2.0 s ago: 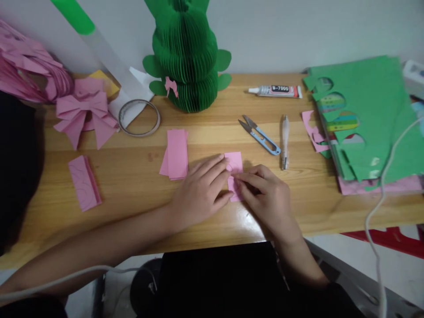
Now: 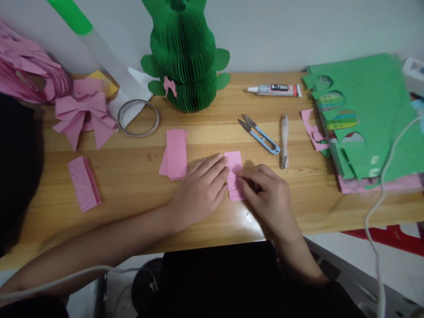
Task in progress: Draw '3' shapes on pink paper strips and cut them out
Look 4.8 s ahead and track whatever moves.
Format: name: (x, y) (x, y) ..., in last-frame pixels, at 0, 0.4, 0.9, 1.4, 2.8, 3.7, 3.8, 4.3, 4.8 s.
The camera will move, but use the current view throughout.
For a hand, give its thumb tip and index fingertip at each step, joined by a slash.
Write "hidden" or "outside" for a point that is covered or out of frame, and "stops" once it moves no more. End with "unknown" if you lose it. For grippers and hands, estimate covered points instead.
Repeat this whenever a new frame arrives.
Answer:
left hand: (227, 182)/(231, 171) (227, 182)/(231, 171) (226, 182)/(230, 171) (228, 184)/(231, 170) (228, 184)/(230, 175) (228, 184)/(226, 181) stops

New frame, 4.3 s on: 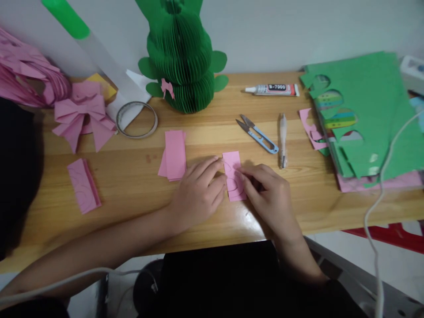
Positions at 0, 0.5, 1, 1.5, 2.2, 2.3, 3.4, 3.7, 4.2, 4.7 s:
clear gel pen: (282, 141) (282, 141) (282, 141) (282, 141) (282, 141) (282, 141) (277, 126) (262, 142) stops
right hand: (243, 176)/(235, 170) (240, 178)/(233, 174) (240, 178)/(233, 172) (239, 178)/(233, 172) (238, 178)/(233, 174) (239, 178)/(235, 176) (243, 125)/(235, 145) (232, 144)/(233, 151) stops

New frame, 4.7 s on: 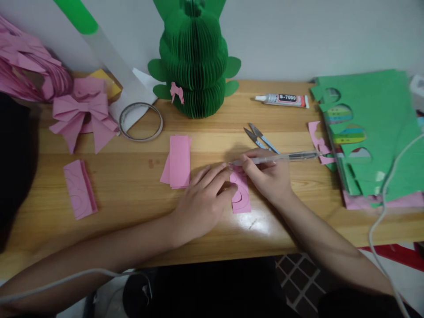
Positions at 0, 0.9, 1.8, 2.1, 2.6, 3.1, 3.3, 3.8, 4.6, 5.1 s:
clear gel pen: (274, 159) (278, 160) (282, 161) (282, 161) (283, 161) (283, 159) (283, 159) (283, 159) (302, 159) (315, 180)
right hand: (242, 157)/(240, 165) (245, 157)/(242, 166) (246, 160)/(245, 169) (247, 160)/(245, 169) (248, 162)/(246, 172) (247, 162)/(247, 173) (247, 161)/(246, 172) (249, 162)/(249, 174) (261, 149)/(253, 162) (268, 168)/(270, 170)

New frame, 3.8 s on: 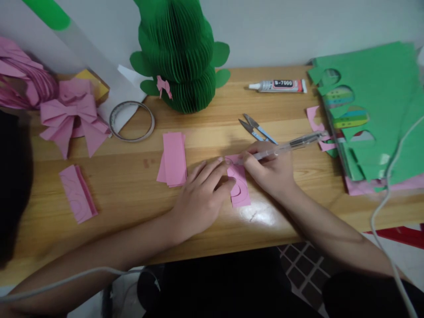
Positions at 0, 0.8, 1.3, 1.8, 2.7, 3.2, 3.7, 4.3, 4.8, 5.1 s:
clear gel pen: (280, 148) (298, 147) (310, 168) (287, 169) (291, 176) (293, 177) stops
right hand: (245, 154)/(247, 166) (256, 140)/(249, 155) (265, 159)/(267, 161) (248, 168)/(250, 168) (246, 171)/(252, 174) (248, 172)/(253, 176) stops

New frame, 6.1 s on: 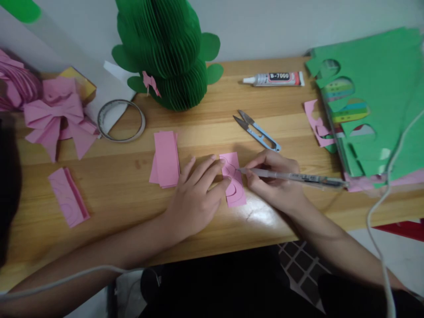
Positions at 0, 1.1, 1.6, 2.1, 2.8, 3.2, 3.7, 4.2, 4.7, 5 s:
left hand: (218, 188)/(228, 182) (217, 187)/(227, 182) (217, 188)/(226, 184) (218, 187)/(228, 182) (218, 188)/(228, 182) (218, 188)/(227, 183) (219, 189)/(226, 184) (229, 193)/(227, 184) stops
right hand: (246, 172)/(249, 175) (242, 177)/(247, 181) (242, 179)/(245, 183) (242, 176)/(246, 180) (245, 173)/(248, 176) (243, 177)/(245, 181) stops

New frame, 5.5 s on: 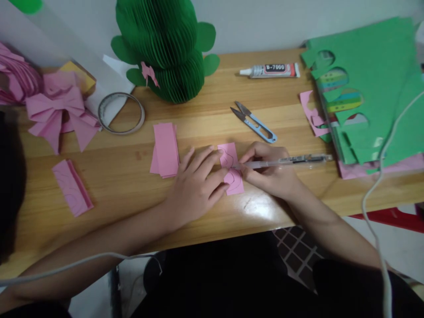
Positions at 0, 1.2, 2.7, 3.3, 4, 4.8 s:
clear gel pen: (282, 162) (257, 217) (297, 179) (283, 174) (284, 171) (289, 174)
left hand: (227, 181)/(226, 174) (225, 181)/(226, 174) (230, 194)/(233, 185) stops
right hand: (239, 167)/(243, 169) (244, 196)/(235, 188) (262, 163)/(250, 161) (247, 162)/(245, 172) (244, 161)/(243, 170) (249, 163)/(247, 173)

